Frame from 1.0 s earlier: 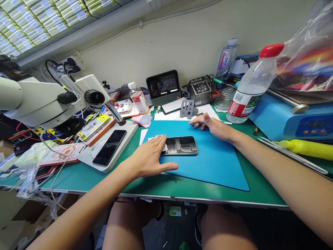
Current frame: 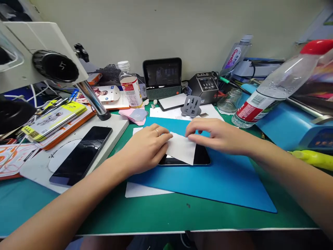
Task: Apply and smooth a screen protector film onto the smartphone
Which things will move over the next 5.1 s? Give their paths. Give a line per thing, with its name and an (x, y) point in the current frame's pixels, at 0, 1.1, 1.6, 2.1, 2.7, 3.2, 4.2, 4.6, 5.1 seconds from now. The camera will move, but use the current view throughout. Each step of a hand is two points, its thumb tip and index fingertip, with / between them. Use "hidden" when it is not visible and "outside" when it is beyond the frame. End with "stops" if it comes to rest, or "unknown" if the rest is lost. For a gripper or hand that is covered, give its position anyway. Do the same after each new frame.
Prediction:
black smartphone with silver frame: (185, 156) (169, 156) (171, 155) (169, 159) (167, 160) (166, 159) (183, 154) stops
white cleaning wipe: (181, 148) (180, 153) (185, 155) (177, 155) (176, 153) (175, 154) (173, 146) (168, 160) (171, 145)
left hand: (169, 145)/(173, 139) (152, 142)/(156, 144) (150, 136)/(153, 136) (155, 140)/(159, 140) (157, 137)/(163, 135) (155, 135)/(160, 135) (155, 135)/(162, 135) (163, 149)/(173, 148) (167, 150)/(170, 151)
right hand: (187, 138)/(186, 141) (175, 154)/(172, 151) (178, 149)/(180, 150) (171, 147)/(174, 154) (172, 149)/(174, 153) (171, 148)/(175, 154) (173, 151)/(169, 147) (179, 163)/(171, 161) (169, 153)/(173, 152)

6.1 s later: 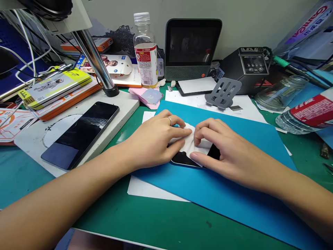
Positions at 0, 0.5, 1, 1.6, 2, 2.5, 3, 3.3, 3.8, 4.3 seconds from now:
white cleaning wipe: (193, 144) (185, 152) (202, 159) (188, 160) (217, 173) (239, 175) (227, 158) (208, 151) (180, 149) (210, 152)
left hand: (183, 141)/(190, 140) (185, 152)/(199, 135) (198, 160)/(197, 121) (183, 159)/(173, 116) (216, 171)/(201, 125) (246, 177)/(217, 121) (229, 152)/(207, 107) (206, 146)/(186, 103) (177, 145)/(164, 102) (219, 187)/(205, 141)
right hand: (192, 152)/(196, 147) (201, 161)/(190, 160) (208, 149)/(210, 157) (226, 119)/(211, 126) (242, 114)/(212, 124) (252, 116)/(209, 123) (254, 113)/(211, 118) (252, 112)/(211, 117) (255, 113)/(211, 119) (259, 114)/(210, 118)

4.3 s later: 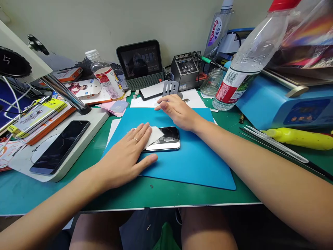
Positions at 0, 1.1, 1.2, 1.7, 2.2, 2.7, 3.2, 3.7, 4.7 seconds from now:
black smartphone with silver frame: (164, 139) (164, 139) (164, 139) (164, 139) (164, 139) (164, 139) (164, 139) (155, 140) (153, 132)
white cleaning wipe: (153, 135) (132, 147) (137, 147) (156, 131) (153, 145) (136, 128) (131, 128) (122, 127) (118, 128)
left hand: (157, 157)/(154, 130) (136, 175)/(139, 140) (142, 178)/(146, 142) (172, 158)/(166, 127) (168, 191)/(165, 142) (146, 154)/(147, 126) (136, 136)/(139, 127) (123, 129)/(133, 118) (141, 151)/(133, 119)
right hand: (161, 103)/(154, 112) (161, 99)/(153, 111) (160, 100)/(152, 111) (164, 99)/(154, 109) (159, 105)/(152, 113) (156, 109)/(151, 115) (152, 122)/(152, 125) (148, 150)/(137, 128) (142, 142)/(128, 116)

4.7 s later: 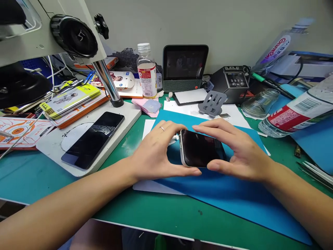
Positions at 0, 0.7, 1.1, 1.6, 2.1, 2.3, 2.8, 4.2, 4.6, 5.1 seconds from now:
black smartphone with silver frame: (202, 149) (197, 153) (192, 156) (190, 154) (191, 157) (190, 158) (191, 155) (194, 162) stops
left hand: (201, 174)/(191, 133) (197, 178)/(193, 134) (195, 181)/(199, 134) (195, 179)/(200, 134) (197, 178)/(202, 135) (196, 178)/(202, 137) (195, 173)/(200, 141) (198, 180)/(205, 143) (196, 177)/(202, 143) (196, 181)/(202, 144)
right hand: (204, 164)/(193, 130) (199, 132)/(191, 134) (201, 141)/(190, 138) (198, 139)/(188, 138) (196, 140)/(188, 140) (196, 144)/(190, 141) (184, 150)/(191, 144) (189, 150)/(197, 145) (187, 150)/(194, 145) (179, 155)/(193, 148)

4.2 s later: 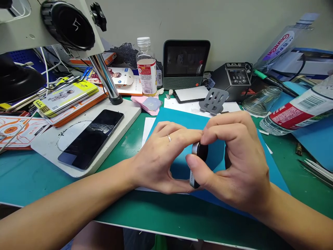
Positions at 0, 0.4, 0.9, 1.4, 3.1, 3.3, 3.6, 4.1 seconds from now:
black smartphone with silver frame: (198, 161) (196, 160) (196, 159) (197, 163) (197, 162) (196, 146) (197, 141) (198, 142)
clear screen protector with black border: (214, 153) (213, 153) (214, 154) (215, 159) (214, 152) (204, 146) (200, 140) (199, 141)
left hand: (203, 181)/(211, 142) (200, 177)/(208, 142) (200, 181)/(208, 143) (202, 182)/(212, 150) (205, 186)/(216, 145) (196, 170)/(199, 129) (191, 159)/(188, 122) (190, 158)/(185, 122)
right hand: (193, 149)/(204, 144) (192, 149)/(200, 144) (183, 155)/(199, 147) (192, 155)/(205, 155) (209, 162)/(203, 120) (251, 142)/(208, 112) (217, 168)/(208, 122) (208, 162)/(201, 133)

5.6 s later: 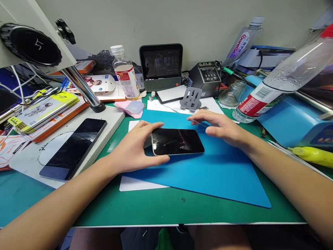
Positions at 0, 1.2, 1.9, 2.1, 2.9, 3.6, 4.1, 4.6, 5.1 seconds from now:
black smartphone with silver frame: (177, 142) (188, 162) stops
white cleaning wipe: hidden (151, 135) (152, 137) (156, 141) (170, 158) (160, 153) (173, 157) (180, 159) (169, 157)
clear screen protector with black border: (177, 126) (183, 120) (188, 128) stops
yellow squeeze bottle: (314, 155) (314, 155) (314, 155) (314, 155) (314, 155) (314, 155) (313, 153) (276, 148) (226, 145)
left hand: (168, 157)/(165, 124) (156, 134)/(155, 125) (155, 130)/(153, 132) (156, 133)/(157, 136) (167, 155)/(172, 155) (175, 188)/(175, 147) (207, 199)/(195, 150) (171, 185)/(180, 148) (160, 150)/(161, 153)
right hand: (203, 130)/(188, 122) (200, 109)/(193, 121) (210, 100)/(197, 109) (210, 100)/(196, 110) (195, 117)/(190, 114) (258, 142)/(241, 130) (321, 171)/(311, 148) (292, 167)/(282, 147) (232, 163)/(220, 143)

